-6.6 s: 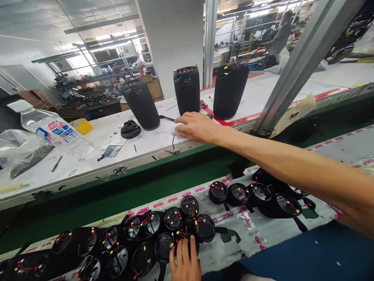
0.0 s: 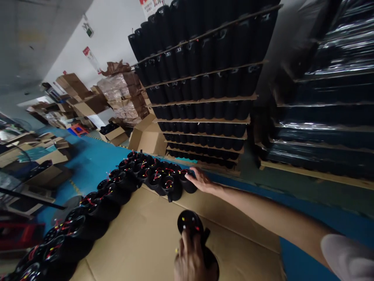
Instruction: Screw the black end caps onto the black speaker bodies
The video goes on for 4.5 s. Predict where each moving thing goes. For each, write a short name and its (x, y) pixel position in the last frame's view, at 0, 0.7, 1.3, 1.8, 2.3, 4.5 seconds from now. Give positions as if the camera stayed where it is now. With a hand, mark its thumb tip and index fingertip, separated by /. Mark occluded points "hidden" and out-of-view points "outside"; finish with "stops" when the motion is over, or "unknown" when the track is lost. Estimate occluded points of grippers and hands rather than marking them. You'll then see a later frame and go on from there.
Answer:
black speaker body with wires: (191, 228) (179, 196) (181, 195) (182, 193) (183, 192) hidden
black speaker body with wires: (207, 264) (194, 220) (196, 219) (204, 217) (203, 186) hidden
left hand: (206, 262)/(200, 239) (190, 210)/(186, 199) (192, 211)/(188, 200) (198, 209)/(191, 199) (185, 198)/(176, 182) unknown
right hand: (186, 177)/(187, 170) (189, 184)/(187, 173) (185, 180)/(185, 173) (210, 227)/(198, 200) (204, 189)/(205, 182) unknown

